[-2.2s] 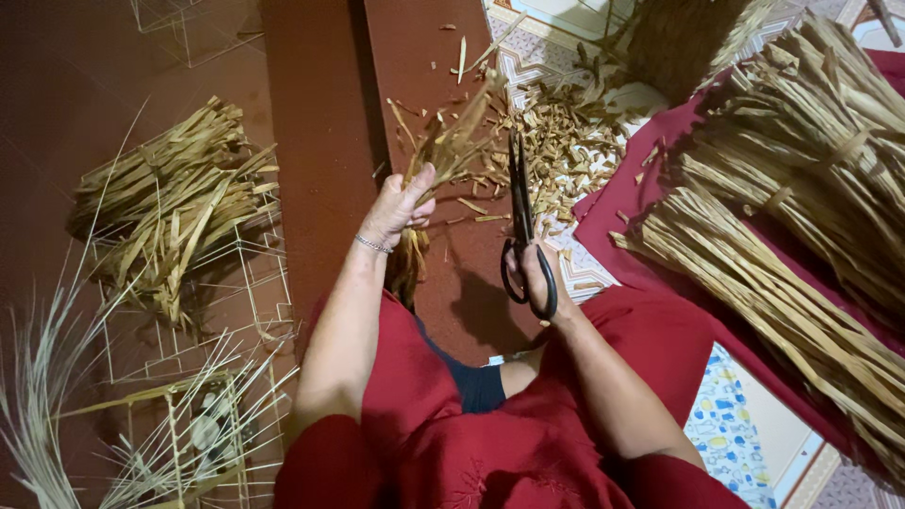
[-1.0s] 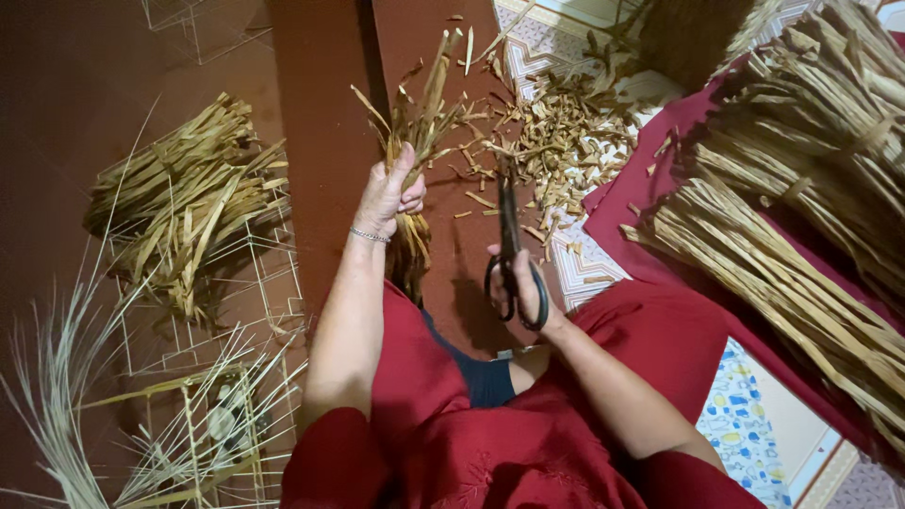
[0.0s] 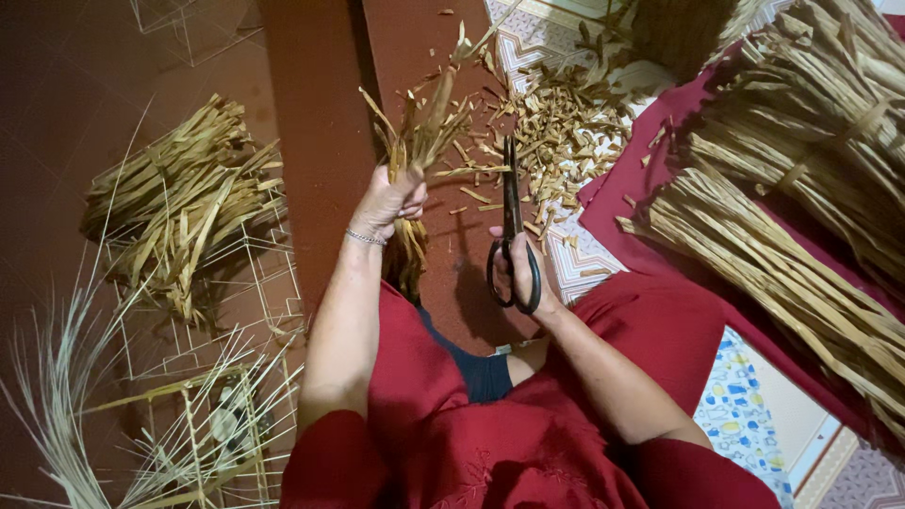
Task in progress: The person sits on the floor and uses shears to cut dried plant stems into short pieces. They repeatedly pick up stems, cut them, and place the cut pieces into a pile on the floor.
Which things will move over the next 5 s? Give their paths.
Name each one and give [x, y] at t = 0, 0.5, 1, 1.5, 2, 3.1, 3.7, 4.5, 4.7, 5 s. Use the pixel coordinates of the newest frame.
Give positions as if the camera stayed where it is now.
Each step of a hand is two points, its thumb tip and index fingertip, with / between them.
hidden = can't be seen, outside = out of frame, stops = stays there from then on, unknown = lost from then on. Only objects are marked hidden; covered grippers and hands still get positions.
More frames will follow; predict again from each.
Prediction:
black metal shears: [512, 233] [513, 235] [520, 222] [528, 220] [522, 223] [527, 229] [509, 226] [519, 228] [521, 213] [527, 200]
small bunch of dried stems: [407, 173] [407, 171] [429, 175] [416, 172] [413, 171] [406, 175] [423, 181] [401, 177] [399, 180] [396, 187]
left hand: [419, 168]/[419, 177] [436, 173]/[433, 166] [457, 186]/[453, 184] [446, 171]/[434, 177] [444, 171]/[435, 174] [426, 166]/[429, 180] [447, 179]/[456, 194] [419, 169]/[432, 183] [418, 177]/[431, 191] [416, 188]/[428, 204]
right hand: [520, 237]/[495, 233] [522, 237]/[494, 233] [535, 220]/[498, 230] [546, 224]/[507, 215] [530, 233]/[505, 222] [539, 228]/[508, 230] [510, 233]/[493, 224] [532, 220]/[503, 243] [534, 205]/[503, 224] [539, 193]/[511, 218]

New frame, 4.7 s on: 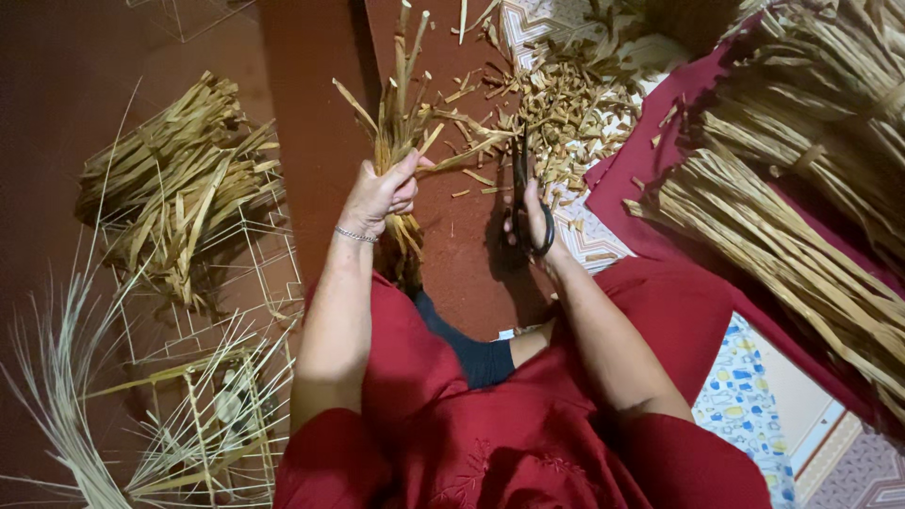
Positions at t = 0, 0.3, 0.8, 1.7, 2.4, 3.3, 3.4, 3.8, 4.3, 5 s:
black metal shears: [522, 191] [529, 178] [525, 196] [497, 173] [530, 224] stops
small bunch of dried stems: [394, 158] [391, 166] [349, 164] [557, 144] [617, 219] [652, 232] [650, 235] [789, 263] [901, 398] hidden
left hand: [414, 155]/[428, 169] [412, 166]/[425, 183] [374, 154]/[374, 150] [559, 191]/[543, 124] [497, 265]/[505, 208] [486, 254]/[497, 235] [486, 252]/[500, 232] [509, 234]/[531, 207] [753, 229]/[775, 224] [670, 291]/[738, 216]
right hand: [535, 182]/[504, 203] [541, 170]/[512, 196] [518, 204]/[542, 195] [525, 183]/[527, 189] [615, 210]/[615, 201] [671, 228]/[671, 217] [681, 234]/[677, 222] [850, 261]/[823, 253] outside outside

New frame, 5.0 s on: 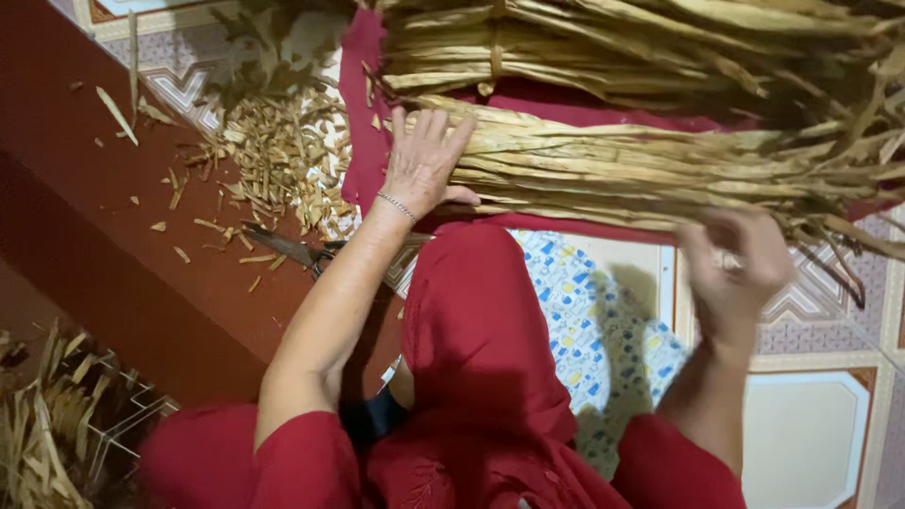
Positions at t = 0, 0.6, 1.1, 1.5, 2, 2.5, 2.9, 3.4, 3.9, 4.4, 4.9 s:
long loose bundle of dried stems: [629, 167] [629, 167] [629, 167] [629, 167] [629, 167] [629, 167] [629, 167] [613, 129] [635, 115] [641, 72] [700, 89]
single dried stem strip: hidden hidden hidden hidden hidden [327, 163] [294, 221] [301, 207] [275, 232] [405, 199] [391, 125]
left hand: [474, 209]/[472, 115] [449, 165]/[482, 127] [424, 205]/[400, 148] [388, 88]/[372, 61] [434, 115]/[433, 108] [207, 210]/[196, 206] [288, 277]/[267, 265] [294, 238]/[290, 242] [232, 246]/[230, 242] [363, 216]/[364, 204] [356, 161]/[357, 149]
right hand: [688, 228]/[707, 219] [512, 215]/[523, 136] [532, 177]/[527, 84] [503, 195]/[511, 91] [519, 189]/[521, 78] [527, 186]/[532, 67] [525, 177]/[524, 72] [540, 163]/[539, 80] [557, 129]/[555, 80] [590, 96]/[604, 41] [650, 101]/[642, 12]

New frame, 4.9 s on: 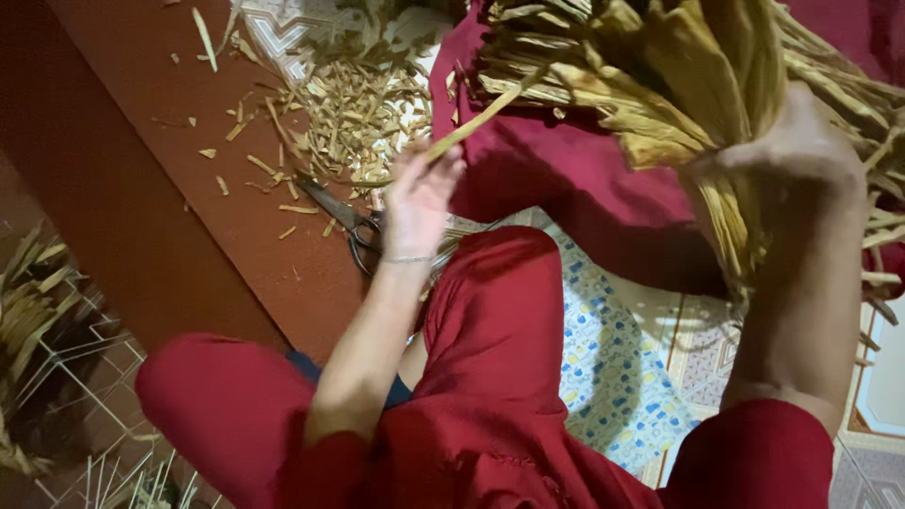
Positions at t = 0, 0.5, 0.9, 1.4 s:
long loose bundle of dried stems: [735, 177] [613, 219] [598, 196] [592, 203]
single dried stem strip: [464, 131] [457, 150] [451, 164] [445, 181]
left hand: [421, 156]/[425, 145] [505, 160]/[522, 145] [465, 176]/[474, 169] [504, 171]/[507, 154]
right hand: [704, 175]/[710, 100] [573, 217]/[548, 157] [546, 180]/[564, 125] [540, 137]/[543, 115]

